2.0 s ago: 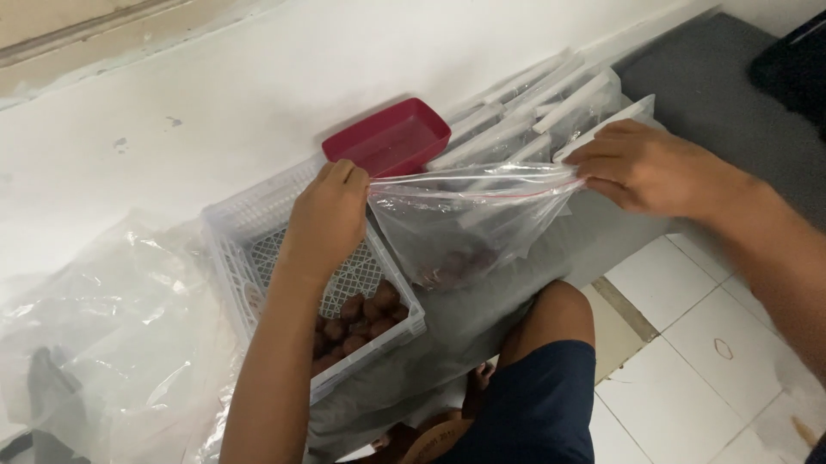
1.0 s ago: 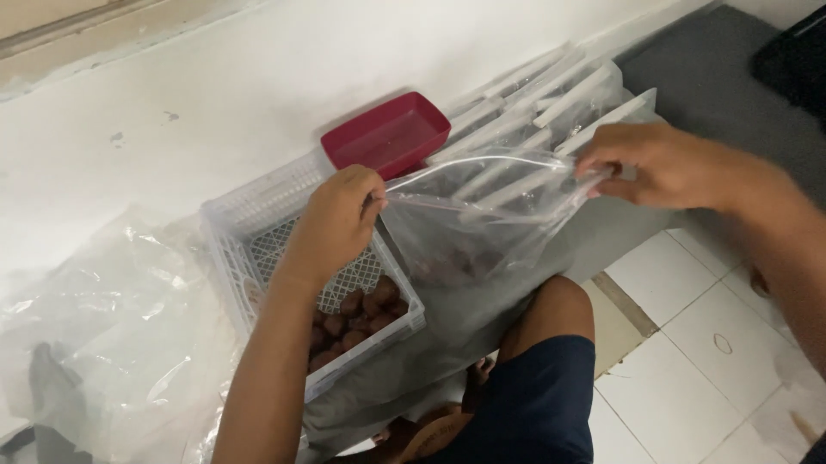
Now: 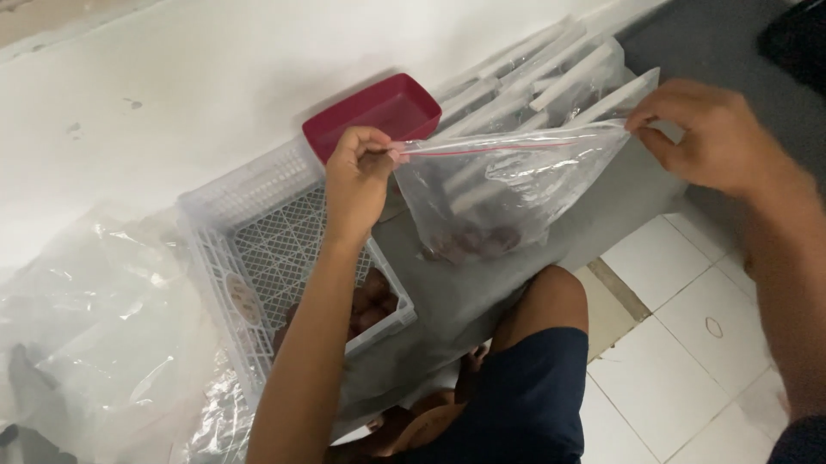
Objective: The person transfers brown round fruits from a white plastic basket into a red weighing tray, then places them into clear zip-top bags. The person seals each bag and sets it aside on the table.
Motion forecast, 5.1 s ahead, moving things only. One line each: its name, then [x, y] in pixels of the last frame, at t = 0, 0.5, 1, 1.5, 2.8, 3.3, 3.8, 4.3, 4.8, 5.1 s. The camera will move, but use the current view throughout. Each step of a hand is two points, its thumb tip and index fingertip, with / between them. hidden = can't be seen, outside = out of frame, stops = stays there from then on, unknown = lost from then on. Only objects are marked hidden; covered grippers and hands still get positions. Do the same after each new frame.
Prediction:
clear zip-top bag with brown fruits: [493, 191] [510, 190] [508, 194] [511, 194] [509, 200] [509, 198] [509, 200] [506, 183] [500, 183] [483, 183]
left hand: [392, 150]/[391, 143] [409, 149]/[407, 143] [412, 151]/[411, 145] [410, 153]/[410, 148] [411, 152]/[412, 150] [410, 154]/[413, 151] [412, 149]/[410, 139] [440, 151]/[395, 137] [432, 242]/[413, 234] [420, 246]/[415, 247]
right hand: [637, 129]/[632, 129] [670, 135]/[651, 119] [662, 140]/[648, 142] [675, 147]/[654, 119] [676, 143]/[685, 149] [690, 143]/[696, 145] [655, 177]/[631, 119] [639, 118]/[640, 119] [535, 226]/[540, 205] [544, 223]/[551, 207]

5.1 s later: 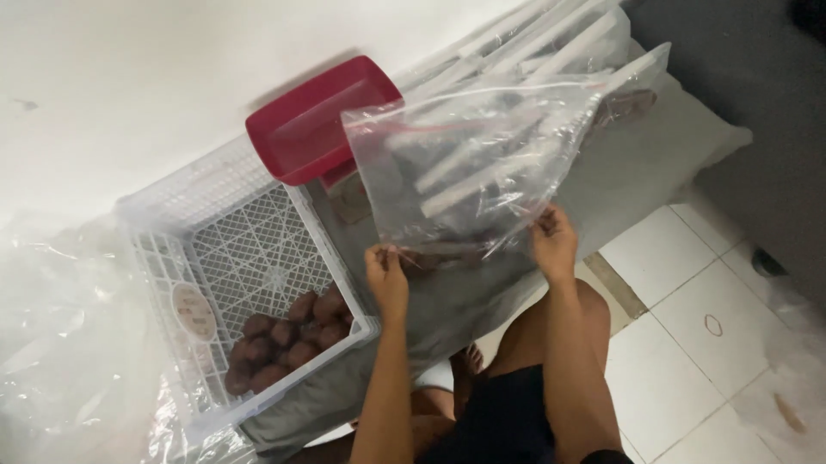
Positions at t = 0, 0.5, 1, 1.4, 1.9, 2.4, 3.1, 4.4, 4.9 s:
clear zip-top bag with brown fruits: [462, 178] [459, 189] [457, 193] [463, 198] [464, 201] [472, 225] [471, 232] [439, 235] [437, 248]
left hand: [391, 247]/[387, 248] [383, 253]/[384, 256] [383, 253]/[396, 254] [398, 249]/[404, 249] [390, 245]/[402, 246] [398, 236]/[409, 231] [382, 221]/[380, 218] [329, 220]/[328, 205] [312, 220]/[322, 223]
right hand: [529, 223]/[537, 206] [538, 225]/[538, 222] [544, 215]/[542, 215] [541, 208]/[543, 208] [559, 206]/[567, 197] [569, 212]/[583, 189] [577, 182]/[602, 152] [583, 161]/[593, 141] [599, 158]/[601, 156]

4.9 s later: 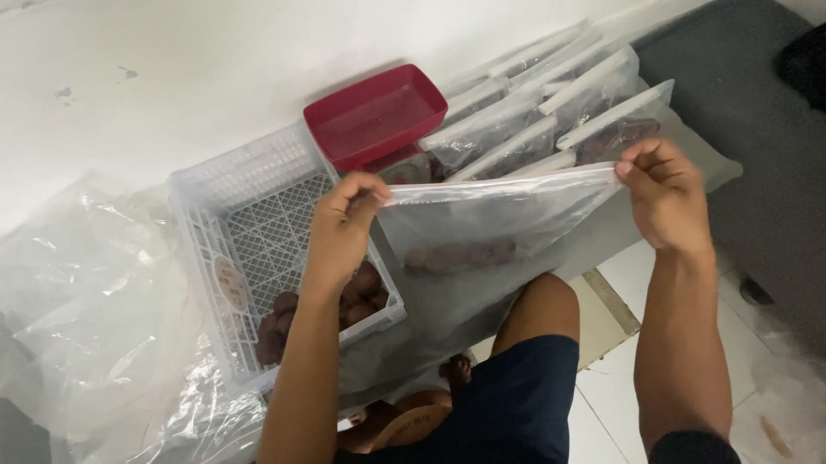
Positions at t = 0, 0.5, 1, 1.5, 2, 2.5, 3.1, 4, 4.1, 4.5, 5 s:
clear zip-top bag with brown fruits: [480, 228] [478, 227] [476, 232] [475, 233] [474, 234] [471, 240] [472, 244] [473, 250] [475, 245] [480, 255] [484, 253]
left hand: [379, 192]/[388, 195] [386, 202]/[384, 181] [376, 205]/[373, 207] [382, 217]/[389, 200] [380, 213]/[386, 211] [389, 230]/[390, 212] [377, 227]/[389, 223] [426, 236]/[424, 222] [455, 238]/[451, 224] [492, 239]/[483, 231] [488, 237]/[474, 221]
right hand: [621, 162]/[623, 160] [591, 184]/[590, 173] [596, 179]/[595, 169] [579, 191]/[582, 182] [578, 190]/[582, 181] [570, 210]/[569, 184] [573, 198]/[569, 187] [557, 200]/[547, 199] [557, 198]/[547, 199] [560, 215]/[556, 199] [510, 241]/[503, 216]

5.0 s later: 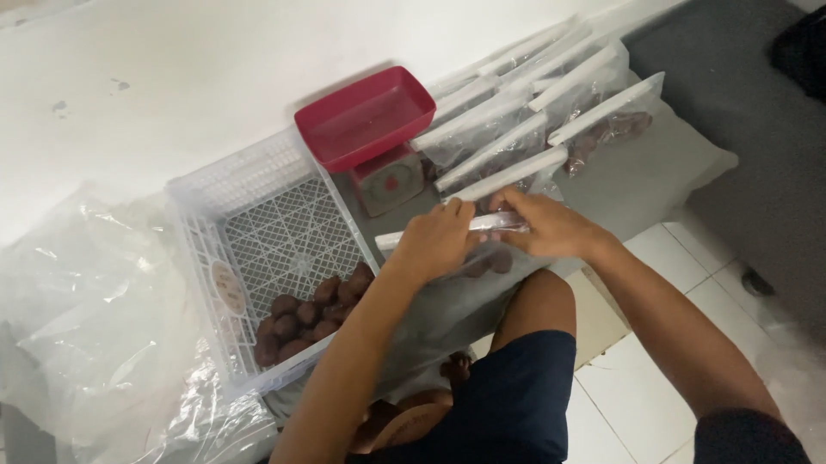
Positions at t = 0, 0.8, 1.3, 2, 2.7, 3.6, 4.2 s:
left hand: [479, 235]/[465, 219] [460, 228]/[462, 219] [470, 250]/[466, 236] [457, 245]/[463, 231] [463, 244]/[456, 231] [457, 241]/[446, 229] [451, 239]/[443, 241]
right hand: [500, 238]/[493, 214] [497, 220]/[484, 215] [493, 243]/[487, 230] [481, 228]/[484, 230] [483, 228]/[479, 229] [486, 239]/[487, 227] [475, 257]/[477, 238]

